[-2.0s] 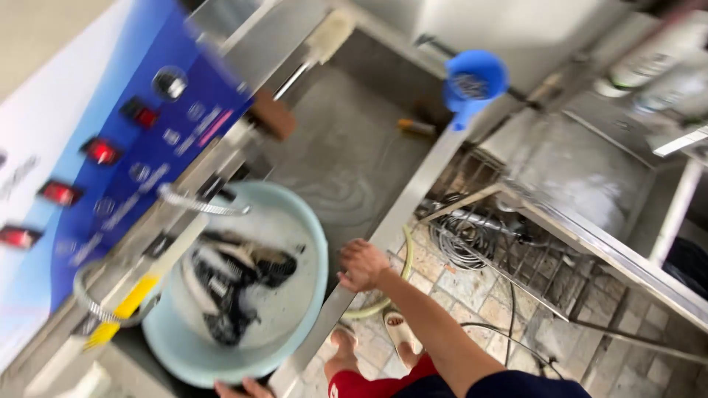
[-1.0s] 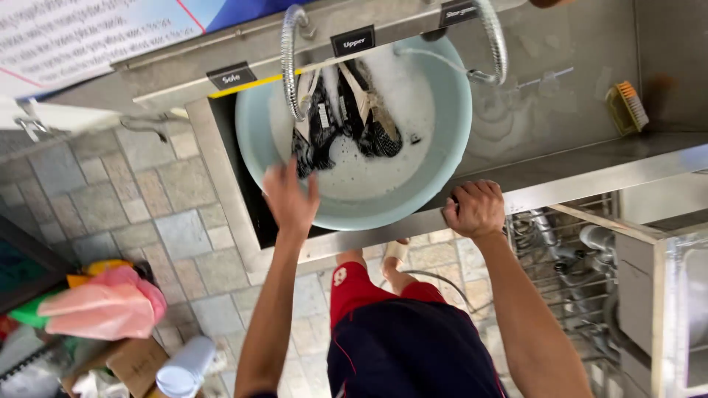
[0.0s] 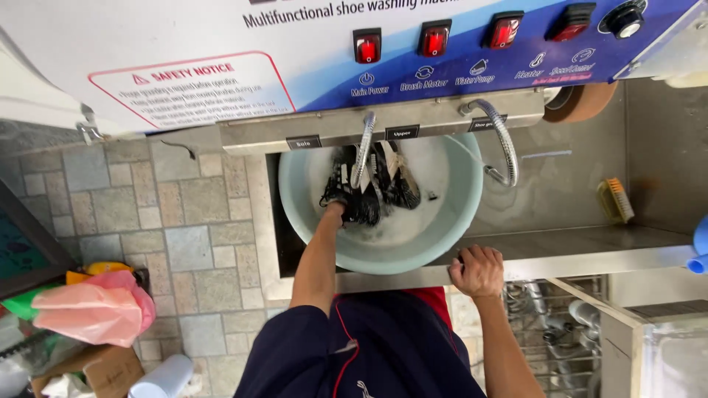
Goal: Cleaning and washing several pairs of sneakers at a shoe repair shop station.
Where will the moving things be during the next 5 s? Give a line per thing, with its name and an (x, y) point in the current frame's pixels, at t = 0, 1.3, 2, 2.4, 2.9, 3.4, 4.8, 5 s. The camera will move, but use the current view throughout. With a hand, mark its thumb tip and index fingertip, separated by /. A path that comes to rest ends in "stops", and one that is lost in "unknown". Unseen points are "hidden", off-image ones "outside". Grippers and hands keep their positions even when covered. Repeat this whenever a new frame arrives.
black Puma sneaker with tan sole: (350, 188) (357, 207) (352, 207) (362, 213) (368, 207) (379, 209) (375, 217) (372, 212)
flexible metal water hose: (363, 146) (363, 146) (363, 146) (363, 146) (363, 146) (376, 157) (379, 169) (379, 169)
left hand: (349, 187)/(353, 187) (328, 157)/(358, 161) (318, 156)/(350, 151) (318, 162)/(350, 155) (316, 150)/(354, 146) (331, 175)/(360, 167) (318, 166)/(341, 156) (314, 158)/(345, 150)
right hand: (457, 258)/(463, 254) (388, 242)/(379, 222) (352, 264)/(353, 209) (367, 284)/(381, 225) (364, 268)/(407, 206) (366, 170)/(375, 190) (398, 265)/(400, 242) (399, 250)/(387, 242)

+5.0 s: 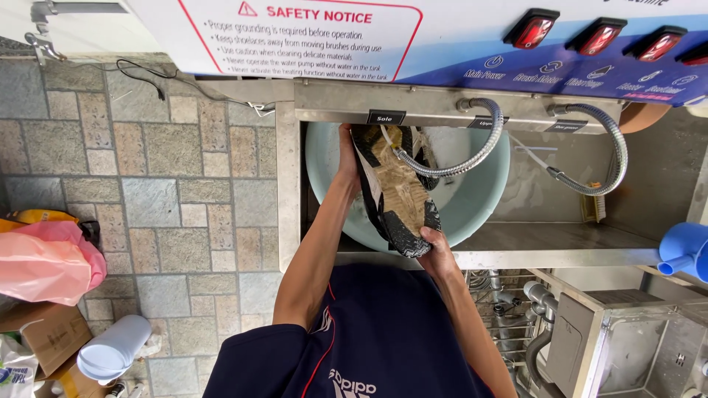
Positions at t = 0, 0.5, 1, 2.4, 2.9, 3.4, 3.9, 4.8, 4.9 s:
black Puma sneaker with tan sole: (397, 189) (395, 177) (401, 171) (397, 183) (419, 160) (426, 161) (425, 165) (394, 163) (389, 165)
left hand: (342, 123)/(372, 118) (341, 123)/(360, 126) (354, 126)/(367, 127) (350, 122)/(378, 125) (353, 129)/(372, 126) (375, 144)/(366, 138) (371, 146)/(364, 141) (351, 136)/(360, 137) (344, 135)/(356, 136)
right hand: (426, 231)/(405, 220) (430, 194)/(400, 184) (438, 172)/(401, 168) (423, 229)/(409, 198) (483, 165)/(440, 159) (487, 142)/(451, 133) (487, 155)/(449, 144) (413, 170)/(396, 160) (406, 157)/(391, 150)

